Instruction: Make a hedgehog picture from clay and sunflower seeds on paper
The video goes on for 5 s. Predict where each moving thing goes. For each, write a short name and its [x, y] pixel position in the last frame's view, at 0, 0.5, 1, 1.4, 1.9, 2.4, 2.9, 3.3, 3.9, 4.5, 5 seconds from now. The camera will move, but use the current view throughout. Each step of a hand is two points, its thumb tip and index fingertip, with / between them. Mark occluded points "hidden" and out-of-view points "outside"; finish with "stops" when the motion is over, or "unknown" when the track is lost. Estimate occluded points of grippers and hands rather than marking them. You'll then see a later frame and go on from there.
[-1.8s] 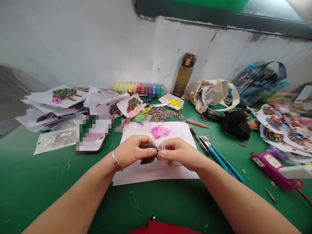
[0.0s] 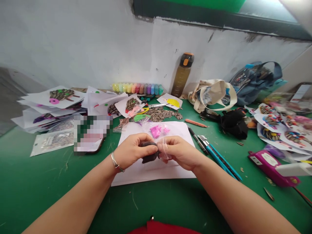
black clay in clear plastic bag: [150, 152] [154, 146] [155, 145] [151, 145] [150, 145] [145, 140] [138, 135] [136, 134] [133, 132] stops
small piece of black clay: hidden hidden hidden hidden hidden [163, 135] [169, 133] [159, 140] stops
left hand: [159, 148]/[155, 148] [162, 142]/[158, 141] [162, 141]/[159, 141] [157, 142]/[156, 143] [157, 142]/[155, 142] [154, 135]/[150, 137] [146, 131]/[143, 134] [152, 134]/[149, 129] [159, 141]/[157, 142] [159, 140]/[157, 141] [160, 140]/[158, 143]
right hand: [159, 148]/[161, 153] [163, 146]/[162, 147] [161, 144]/[167, 150] [165, 149]/[162, 151] [169, 147]/[165, 147] [169, 133]/[165, 133] [172, 130]/[172, 132] [161, 143]/[160, 141] [160, 148]/[155, 138] [160, 146]/[155, 139] [162, 144]/[156, 140]

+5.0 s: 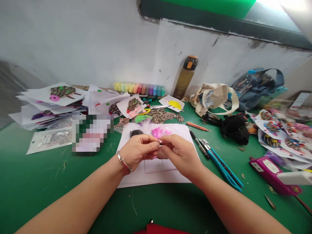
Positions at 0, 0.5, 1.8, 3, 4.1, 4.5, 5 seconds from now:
left hand: [163, 143]/[160, 146] [163, 143]/[159, 149] [163, 149]/[162, 149] [163, 148]/[160, 151] [160, 140]/[156, 145] [160, 140]/[155, 143] [158, 138]/[153, 141]
right hand: [164, 147]/[159, 143] [164, 146]/[158, 149] [162, 143]/[165, 154] [165, 149]/[159, 152] [166, 137]/[167, 146] [166, 144]/[167, 144] [166, 140]/[165, 146]

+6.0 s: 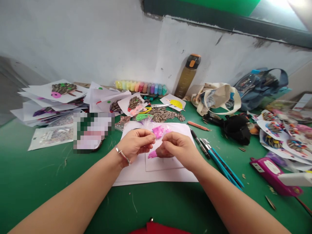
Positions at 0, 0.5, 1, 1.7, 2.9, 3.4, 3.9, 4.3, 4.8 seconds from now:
right hand: [164, 142]/[164, 143] [159, 149]/[159, 153] [162, 147]/[156, 149] [159, 150]/[155, 157] [152, 154]/[149, 155] [158, 154]/[152, 154] [162, 157]/[153, 157] stops

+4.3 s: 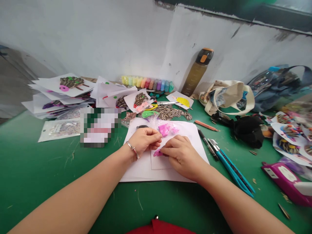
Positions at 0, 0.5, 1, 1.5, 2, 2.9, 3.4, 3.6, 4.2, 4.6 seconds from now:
left hand: [166, 135]/[161, 138] [166, 135]/[161, 138] [166, 135]/[161, 138] [166, 134]/[161, 137] [168, 135]/[164, 137] [174, 144]/[176, 141] [177, 146]/[175, 146] [176, 144]/[173, 149] stops
right hand: [170, 154]/[159, 154] [169, 155]/[158, 155] [169, 154]/[158, 154] [172, 150]/[162, 152] [181, 140]/[171, 139] [174, 148]/[166, 142] [174, 147]/[168, 148] [174, 146]/[169, 149] [175, 146]/[175, 148] [172, 148]/[170, 146]

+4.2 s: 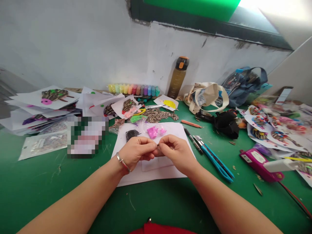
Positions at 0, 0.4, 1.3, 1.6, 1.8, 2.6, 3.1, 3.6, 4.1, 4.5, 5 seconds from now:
left hand: [160, 145]/[157, 150] [160, 144]/[157, 149] [156, 141]/[155, 143] [159, 141]/[150, 149] [158, 142]/[156, 144] [158, 141]/[155, 143] [158, 143]/[155, 141] [158, 143]/[155, 141] [158, 140]/[152, 148] [156, 141]/[154, 143] [157, 143]/[154, 140]
right hand: [160, 147]/[161, 148] [159, 148]/[156, 147] [167, 136]/[165, 140] [166, 139]/[169, 142] [167, 138]/[164, 138] [166, 139]/[163, 138] [167, 140]/[163, 137] [167, 140]/[164, 138] [168, 138]/[170, 148] [167, 140]/[164, 140] [167, 140]/[163, 139]

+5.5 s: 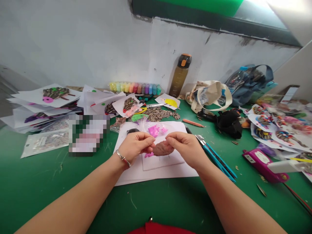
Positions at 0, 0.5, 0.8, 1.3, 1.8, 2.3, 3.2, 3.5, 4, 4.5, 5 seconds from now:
right hand: [168, 139]/[165, 141] [169, 139]/[166, 139] [169, 140]/[166, 141] [169, 140]/[166, 142] [171, 152]/[169, 155] [172, 154]/[166, 155] [171, 158]/[170, 161] [173, 156]/[171, 160] [172, 159]/[172, 162] [176, 157]/[171, 160] [177, 159]/[169, 161]

